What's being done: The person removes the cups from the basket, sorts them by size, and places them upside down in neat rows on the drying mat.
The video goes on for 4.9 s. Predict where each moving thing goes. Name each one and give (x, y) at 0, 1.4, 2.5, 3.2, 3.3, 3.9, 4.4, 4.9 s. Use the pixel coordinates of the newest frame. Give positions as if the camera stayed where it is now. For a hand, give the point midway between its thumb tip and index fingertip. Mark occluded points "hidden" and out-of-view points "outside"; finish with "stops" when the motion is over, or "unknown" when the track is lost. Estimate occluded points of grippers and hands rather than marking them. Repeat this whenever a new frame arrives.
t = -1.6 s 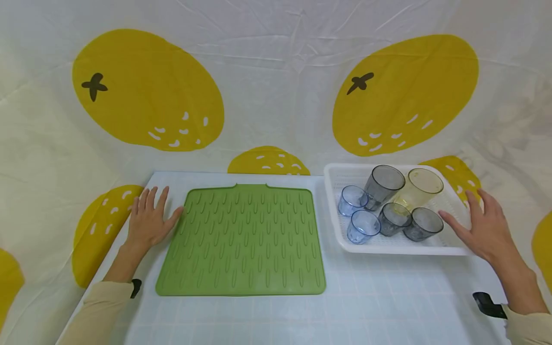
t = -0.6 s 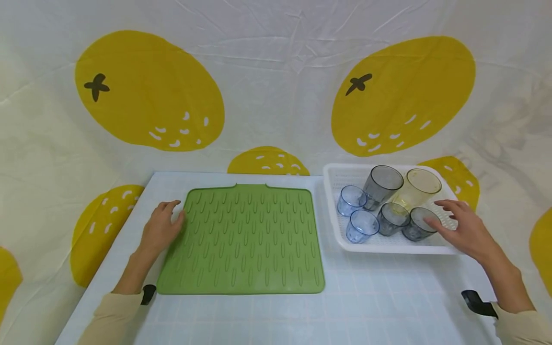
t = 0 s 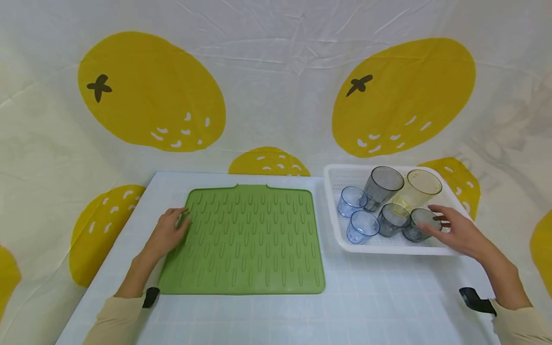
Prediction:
small gray cup: (421, 225) (428, 221) (436, 208) (403, 204) (398, 202) (364, 199) (338, 198) (316, 197)
left hand: (184, 215) (187, 221) (187, 221) (188, 220) (188, 221) (192, 216) (209, 206) (232, 200)
right hand: (427, 219) (424, 222) (432, 204) (395, 200) (390, 200) (357, 199) (331, 198) (309, 198)

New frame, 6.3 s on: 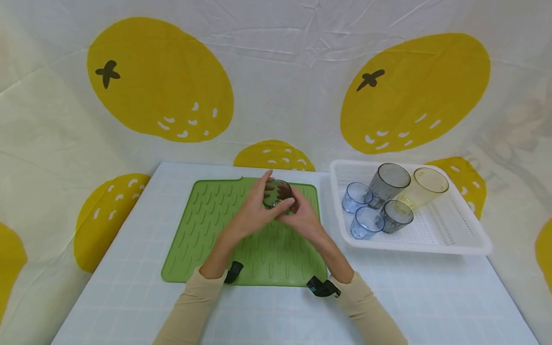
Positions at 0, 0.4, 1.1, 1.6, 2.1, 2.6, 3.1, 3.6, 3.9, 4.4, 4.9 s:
small gray cup: (278, 196) (275, 197) (276, 199) (275, 195) (267, 194) (263, 188) (258, 184) (248, 179) (243, 178) (236, 180) (227, 182)
left hand: (280, 184) (283, 191) (270, 191) (266, 198) (259, 202) (244, 202) (222, 203) (203, 204) (195, 207) (190, 210) (191, 211)
right hand: (274, 199) (272, 204) (277, 198) (273, 188) (262, 191) (259, 185) (254, 180) (245, 176) (238, 175) (233, 177) (223, 179)

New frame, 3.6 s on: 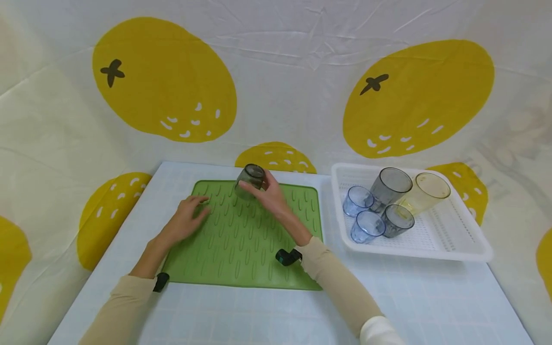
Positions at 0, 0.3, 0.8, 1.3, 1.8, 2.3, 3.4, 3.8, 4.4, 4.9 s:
small gray cup: (250, 180) (244, 179) (238, 181) (229, 183) (219, 187) (215, 190) (209, 192) stops
left hand: (205, 205) (197, 207) (192, 210) stops
right hand: (247, 177) (240, 176) (235, 178) (225, 179) (214, 184) (209, 186) (204, 190) (203, 191) (209, 194) (216, 201)

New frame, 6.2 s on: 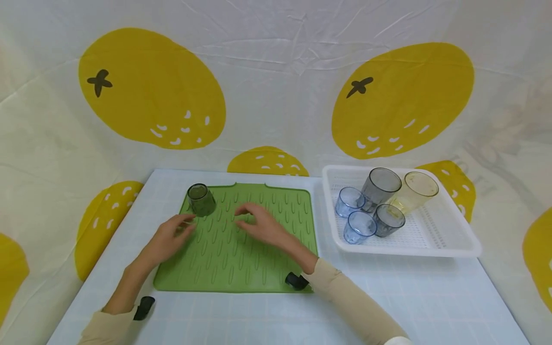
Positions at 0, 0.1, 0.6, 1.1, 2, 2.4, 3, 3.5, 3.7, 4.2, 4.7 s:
small blue cup: (360, 227) (360, 227) (360, 227) (360, 227) (360, 227) (360, 227) (359, 227) (358, 226) (357, 224) (357, 205) (347, 198)
left hand: (191, 223) (194, 222) (213, 222) (235, 222) (273, 224) (284, 229) (301, 234) (309, 232) (311, 229) (322, 217) (330, 210)
right hand: (233, 220) (236, 221) (253, 223) (270, 223) (323, 211) (346, 214) (358, 222) (356, 227) (355, 223) (355, 205) (343, 197)

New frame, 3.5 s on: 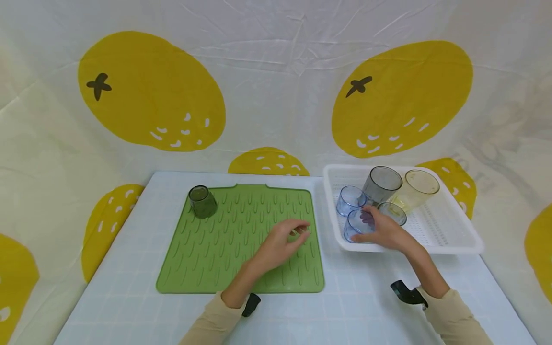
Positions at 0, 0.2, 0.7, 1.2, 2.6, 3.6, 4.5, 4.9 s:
small blue cup: (360, 225) (359, 223) (358, 204) (348, 197) (322, 200) (321, 208) (298, 202) (282, 198)
left hand: (310, 232) (313, 228) (324, 216) (331, 210) (327, 201) (316, 210) (297, 209) (283, 205)
right hand: (358, 226) (357, 222) (356, 204) (345, 196) (334, 198) (329, 202) (294, 196) (276, 196)

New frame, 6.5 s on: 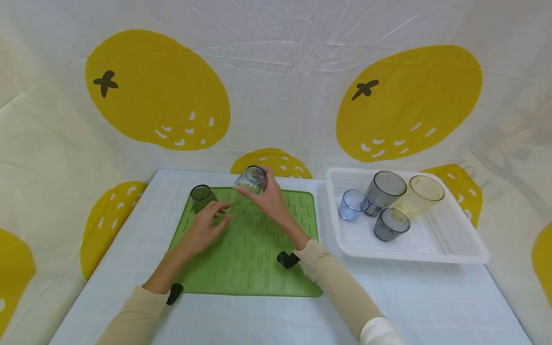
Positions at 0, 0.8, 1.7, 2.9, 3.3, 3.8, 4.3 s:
small blue cup: (250, 182) (241, 195) (235, 199) stops
left hand: (229, 213) (202, 226) (191, 226) (185, 227) stops
right hand: (245, 179) (233, 191) (228, 195) (223, 197) (226, 196) (233, 202) (246, 214)

